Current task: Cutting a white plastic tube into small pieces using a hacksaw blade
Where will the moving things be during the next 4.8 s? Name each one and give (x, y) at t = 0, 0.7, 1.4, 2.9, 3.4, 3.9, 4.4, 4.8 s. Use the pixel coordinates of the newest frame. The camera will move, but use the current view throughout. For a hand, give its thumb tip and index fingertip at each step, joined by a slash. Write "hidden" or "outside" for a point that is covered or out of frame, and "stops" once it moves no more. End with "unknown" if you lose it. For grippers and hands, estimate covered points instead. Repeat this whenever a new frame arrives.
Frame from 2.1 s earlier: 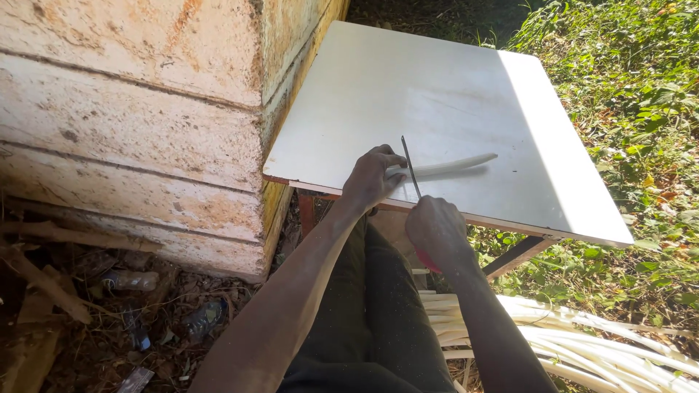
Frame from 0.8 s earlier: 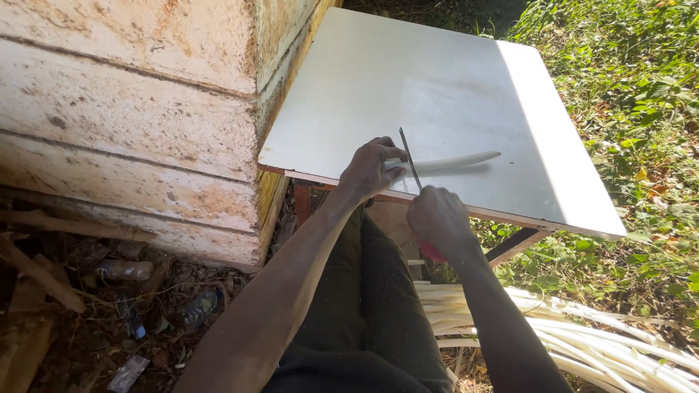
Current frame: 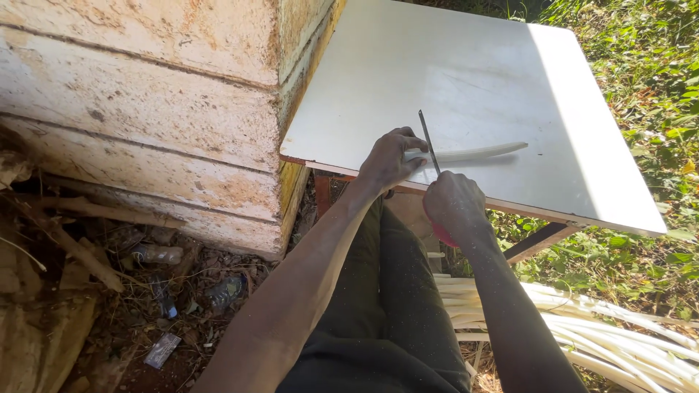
hacksaw blade with red cloth handle: (433, 156) (430, 153) (431, 155) (430, 154) (434, 155) (437, 146) (422, 217) (446, 150)
white plastic tube: (467, 154) (467, 154) (468, 155) (467, 157) (474, 166) (483, 159) (501, 168) (501, 168)
small white tube piece: hidden hidden hidden hidden hidden hidden (493, 158) outside
left hand: (422, 160)/(431, 151) (423, 161)/(431, 153) (421, 162)/(428, 154) (425, 166)/(434, 157) (427, 165)/(435, 156) (429, 169)/(434, 158) (486, 169)/(503, 153) outside
right hand: (437, 187)/(441, 197) (437, 183)/(441, 192) (436, 186)/(440, 196) (438, 189)/(442, 200) (435, 184)/(440, 193) (432, 184)/(436, 189) (433, 186)/(429, 187) (451, 195)/(442, 198)

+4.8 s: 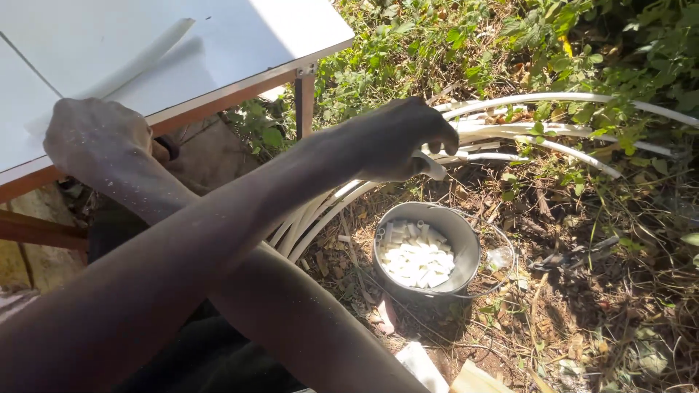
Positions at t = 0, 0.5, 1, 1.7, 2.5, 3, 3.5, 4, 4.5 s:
hacksaw blade with red cloth handle: (46, 83) (49, 82) (70, 83) (38, 83) (52, 81) (58, 82) (53, 81) (77, 94) (86, 109)
white plastic tube: (140, 62) (140, 62) (140, 62) (122, 72) (118, 71) stops
left hand: (419, 170)/(450, 155) (218, 81)/(227, 54) (55, 106)/(4, 74) (68, 111)/(65, 110) (68, 109)/(74, 110) (69, 109)/(75, 112) (63, 108)/(67, 112) stops
right hand: (120, 134)/(122, 143) (102, 142)/(111, 140) (98, 121)/(127, 132) (110, 136)/(142, 153) (102, 127)/(130, 134) (93, 120)/(127, 131) (101, 129)/(131, 140) (111, 135)/(135, 143) (116, 149)/(151, 158)

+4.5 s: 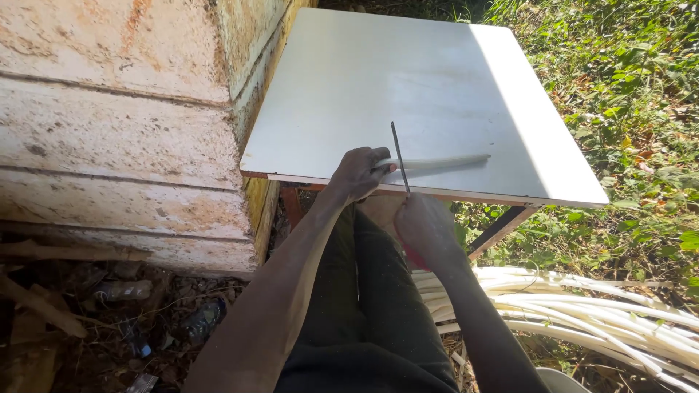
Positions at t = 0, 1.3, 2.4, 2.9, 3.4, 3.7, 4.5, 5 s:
hacksaw blade with red cloth handle: (403, 174) (404, 174) (392, 152) (408, 185) (408, 186) (406, 185) (398, 180) (392, 184)
white plastic tube: (433, 164) (433, 159) (427, 157) (426, 154) (424, 152) (424, 152) (410, 144) (409, 148)
left hand: (392, 165)/(387, 168) (392, 163)/(387, 166) (390, 162)/(388, 164) (388, 160)/(387, 162) (391, 160)/(387, 162) (392, 160)/(387, 163) (399, 229)/(390, 220) (394, 211)/(400, 208)
right hand: (404, 204)/(411, 217) (407, 203)/(410, 217) (399, 187)/(405, 196) (415, 219)/(416, 230) (415, 228)/(428, 242) (407, 228)/(419, 237) (396, 214)/(403, 233) (403, 204)/(397, 223)

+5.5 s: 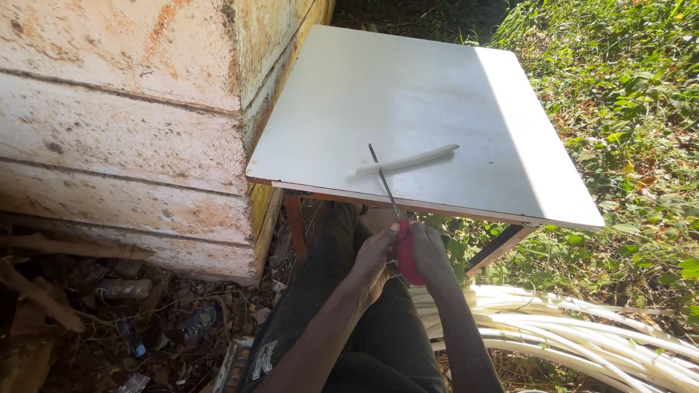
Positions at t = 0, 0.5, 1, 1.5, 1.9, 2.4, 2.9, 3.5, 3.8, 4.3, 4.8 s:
hacksaw blade with red cloth handle: (389, 193) (389, 191) (392, 193) (404, 188) (398, 172) (393, 159) (394, 170) (400, 184) (391, 167) (396, 177) (394, 178)
white plastic tube: (408, 162) (406, 158) (416, 163) (427, 161) (431, 170) (431, 172) (427, 167) (418, 153) (421, 162) (420, 156) (417, 154)
left hand: (404, 221)/(412, 226) (409, 220)/(411, 227) (406, 218)/(405, 223) (387, 168)/(386, 162) (390, 177)/(391, 174) (389, 169)/(389, 172) (391, 163)/(387, 168) (389, 158)/(385, 163) stops
right hand: (413, 220)/(406, 236) (417, 220)/(411, 223) (394, 240)/(408, 235) (409, 220)/(418, 228) (401, 198)/(408, 205) (395, 184)/(400, 193) (393, 196)/(401, 205) (400, 210)/(408, 218) (391, 192)/(398, 202) (397, 204)/(403, 212) (396, 204)/(403, 213)

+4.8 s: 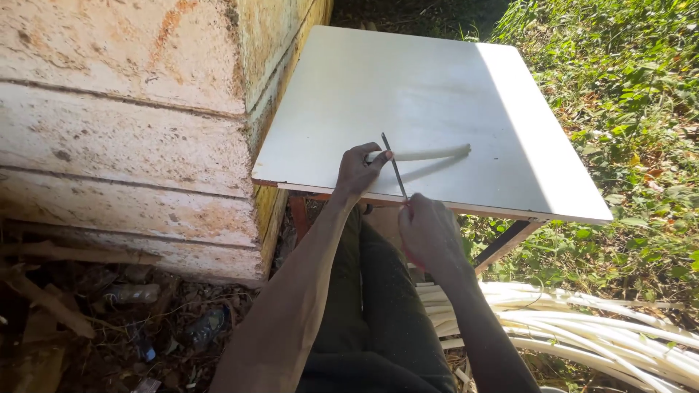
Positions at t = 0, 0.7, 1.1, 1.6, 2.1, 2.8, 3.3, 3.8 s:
hacksaw blade with red cloth handle: (399, 180) (398, 168) (394, 172) (397, 173) (397, 173) (398, 165) (550, 197) (491, 343)
white plastic tube: (421, 155) (435, 165) (429, 163) (431, 167) (428, 162) (493, 214) stops
small white tube piece: hidden hidden hidden hidden hidden (380, 150) (420, 249) (403, 238)
left hand: (390, 156)/(386, 166) (389, 171)/(393, 166) (393, 171)/(393, 169) (392, 171)/(393, 168) (392, 168)/(391, 166) (383, 152)/(382, 147) (436, 242)/(428, 252) (418, 235)/(416, 246)
right hand: (402, 207)/(408, 215) (402, 189)/(407, 197) (399, 194)/(404, 200) (401, 196)/(407, 203) (404, 194)/(408, 201) (419, 186)/(416, 192) (563, 168)/(534, 168) (485, 366)/(480, 363)

